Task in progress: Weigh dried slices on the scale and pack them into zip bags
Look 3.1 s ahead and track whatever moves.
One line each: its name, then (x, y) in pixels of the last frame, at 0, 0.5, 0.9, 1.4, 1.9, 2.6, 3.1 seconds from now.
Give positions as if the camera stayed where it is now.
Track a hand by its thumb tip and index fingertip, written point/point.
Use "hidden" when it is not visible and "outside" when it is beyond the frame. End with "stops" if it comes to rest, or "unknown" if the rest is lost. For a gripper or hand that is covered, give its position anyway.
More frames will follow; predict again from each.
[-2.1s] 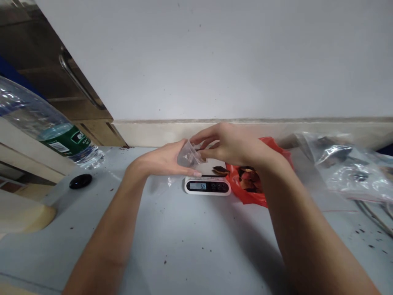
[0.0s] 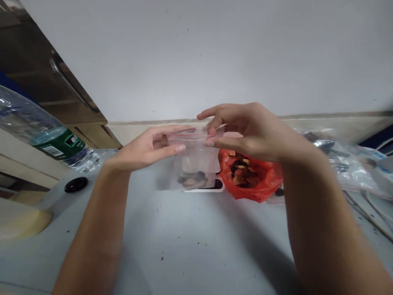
clear zip bag: (195, 160) (205, 148) (201, 147) (192, 153) (196, 149) (284, 112) (337, 143)
small bunch of brown dried slices: (193, 179) (208, 163) (202, 160) (191, 165) (196, 160) (285, 126) hidden
left hand: (190, 150)/(195, 134) (189, 130)/(186, 130) (186, 127)/(184, 132) (191, 131)/(192, 139) (177, 129)/(173, 139) (308, 72)/(325, 79) (288, 169)/(287, 166)
right hand: (203, 141)/(211, 144) (216, 132)/(232, 137) (207, 134)/(229, 133) (185, 134)/(195, 143) (211, 130)/(219, 138) (270, 114)/(252, 121) (320, 165)/(311, 134)

